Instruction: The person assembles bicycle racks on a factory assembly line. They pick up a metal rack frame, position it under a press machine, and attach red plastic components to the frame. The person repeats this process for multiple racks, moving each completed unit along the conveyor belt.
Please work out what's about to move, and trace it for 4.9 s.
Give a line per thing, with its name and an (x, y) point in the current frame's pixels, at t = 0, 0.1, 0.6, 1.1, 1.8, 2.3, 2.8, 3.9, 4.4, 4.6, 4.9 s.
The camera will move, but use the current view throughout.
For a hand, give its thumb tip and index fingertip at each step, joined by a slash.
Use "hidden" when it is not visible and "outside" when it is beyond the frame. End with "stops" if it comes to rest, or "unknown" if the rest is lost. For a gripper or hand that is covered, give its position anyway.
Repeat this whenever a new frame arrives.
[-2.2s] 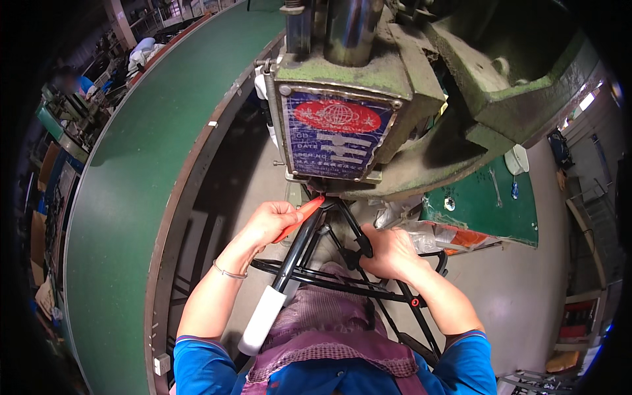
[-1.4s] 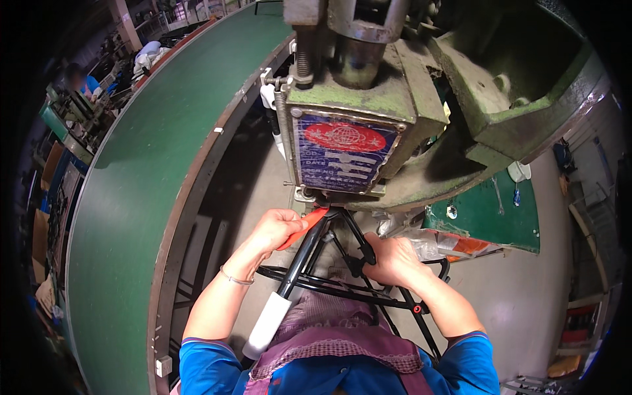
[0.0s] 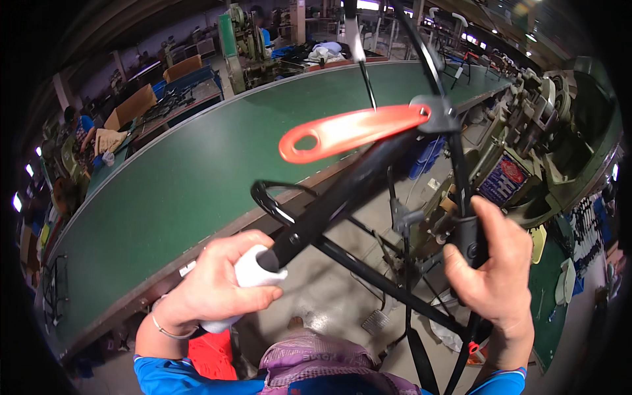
black tube frame with red lever: (380, 217) (369, 196) (233, 103) (227, 92) (253, 90) (277, 86) stops
left hand: (280, 296)/(275, 268) (241, 263)/(237, 230) (129, 162)/(121, 142) (205, 132)/(199, 126) (228, 158)/(220, 145) (262, 265)/(260, 258) (272, 274)/(272, 269) (285, 287)/(288, 281) (267, 309)/(268, 302) (288, 306)/(286, 302) (297, 314)/(296, 307)
right hand: (459, 252)/(473, 201) (461, 221)/(471, 162) (224, 15)/outside (332, 188)/(331, 180) (439, 289)/(439, 285) (508, 293)/(512, 289) (506, 295)/(504, 295) (445, 237)/(444, 237) (445, 235)/(449, 240) (452, 240)/(448, 240) (433, 254)/(442, 266)

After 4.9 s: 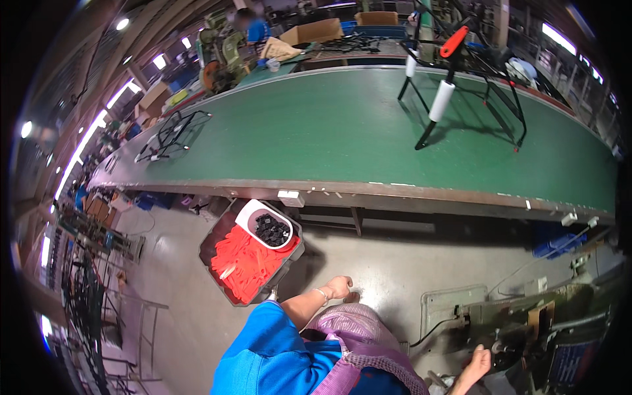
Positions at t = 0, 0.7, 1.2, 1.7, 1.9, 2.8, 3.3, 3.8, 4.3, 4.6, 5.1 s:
small black plastic plug: hidden hidden hidden hidden hidden (263, 197) (269, 178) (267, 182) (274, 180) stops
left hand: (345, 291)/(350, 286) (330, 285)/(332, 282) (317, 259)/(319, 258) (288, 240)/(289, 237) (289, 240)/(290, 239) (266, 197)/(259, 197) (272, 179)/(267, 177) (270, 182)/(265, 180) (277, 182)/(273, 180) stops
right hand: (481, 346)/(475, 362) (419, 308)/(427, 318) (380, 293)/(391, 298) (379, 290)/(385, 294) (380, 289)/(387, 293) (401, 198)/(406, 196) (404, 183)/(411, 176) (399, 186)/(407, 179) (403, 190)/(409, 180) stops

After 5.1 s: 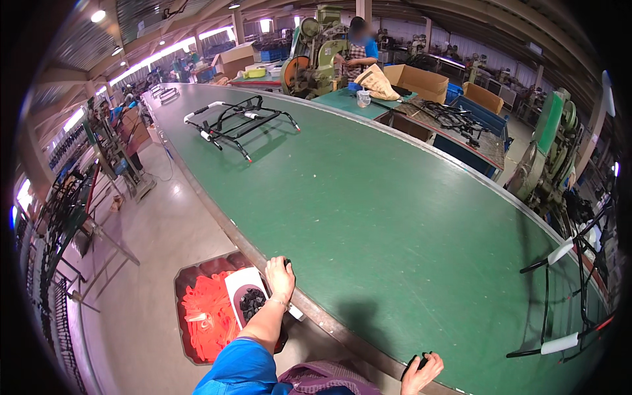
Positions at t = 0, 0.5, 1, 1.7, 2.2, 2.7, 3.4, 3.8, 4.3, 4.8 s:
black tube frame with white sleeves: (240, 120) (240, 120) (240, 120) (240, 120) (242, 130) (296, 185) (307, 206) (279, 218) (278, 234) (303, 248)
small black plastic plug: (287, 262) (288, 263) (272, 249) (255, 235) (251, 237) (251, 234) (246, 282) (226, 222) (225, 237) (227, 251)
left hand: (289, 265)/(285, 260) (291, 266)/(287, 261) (275, 253)/(271, 248) (257, 237)/(254, 233) (253, 240)/(250, 234) (253, 235)/(250, 231) (245, 281)/(246, 276) (220, 224)/(226, 219) (219, 236)/(224, 230) (223, 251)/(227, 243)
right hand: (418, 361)/(427, 357) (422, 360)/(430, 358) (395, 326)/(402, 321) (271, 179)/(275, 170) (254, 175)/(262, 176) (412, 268)/(417, 268) (310, 241)/(313, 239) (311, 241)/(322, 233) (319, 258)/(331, 251) (338, 260)/(353, 253)

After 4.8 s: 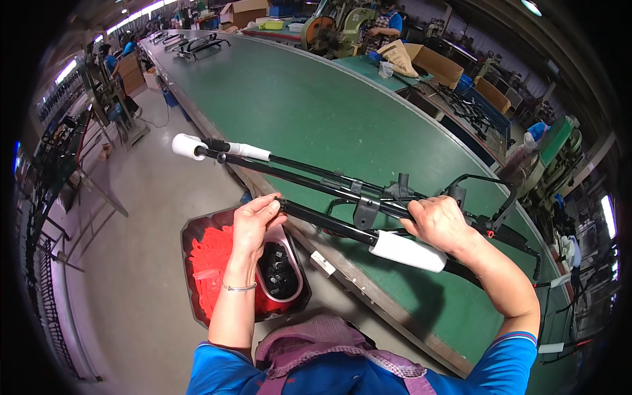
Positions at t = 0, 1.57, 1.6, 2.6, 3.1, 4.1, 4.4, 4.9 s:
black tube frame with white sleeves: (375, 207) (538, 366) (533, 383) hidden hidden outside outside outside
small black plastic plug: (280, 204) hidden hidden outside outside hidden hidden hidden

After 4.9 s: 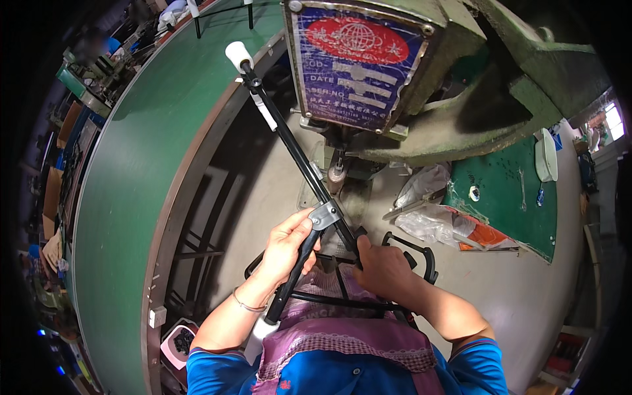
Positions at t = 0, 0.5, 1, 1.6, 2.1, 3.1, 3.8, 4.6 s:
black tube frame with white sleeves: (328, 247) (325, 233) (321, 224) (301, 261) (235, 295) (59, 333) (70, 288) (80, 279)
small black plastic plug: hidden hidden hidden (273, 192) (158, 203) hidden (82, 346) (98, 343)
left hand: (308, 222)/(317, 210) (309, 199)/(317, 191) (303, 175)/(313, 169) (280, 205)/(282, 182) (166, 224)/(167, 191) unknown
right hand: (358, 265)/(367, 251) (355, 250)/(365, 236) (352, 230)/(362, 213) (341, 233)/(351, 219) (284, 272)/(293, 254) unknown

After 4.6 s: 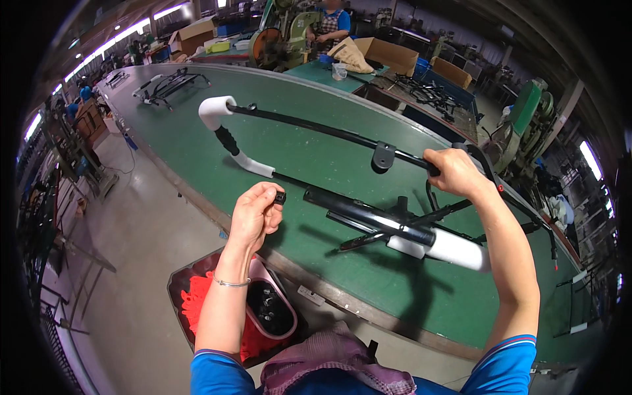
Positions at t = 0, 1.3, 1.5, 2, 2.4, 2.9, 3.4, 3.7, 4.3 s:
black tube frame with white sleeves: (385, 193) (415, 148) (425, 157) (447, 157) (438, 141) (454, 143) (459, 139) (449, 130) (425, 112)
small black plastic plug: (279, 197) (396, 207) (411, 208) hidden hidden hidden hidden hidden hidden
left hand: (270, 190)/(278, 192) (415, 198)/(410, 208) (416, 182)/(422, 196) (439, 161)/(432, 174) (446, 146)/(433, 158) (451, 124)/(442, 132) (451, 125)/(443, 131) (437, 113)/(428, 117) (388, 93)/(387, 97)
right hand: (434, 176)/(432, 163) (408, 107)/(409, 102) (409, 114)/(408, 107) (522, 181)/(537, 167) (526, 233)/(529, 233) (523, 235)/(525, 240) (508, 241)/(511, 243) (475, 223)/(480, 222) (413, 186)/(420, 183)

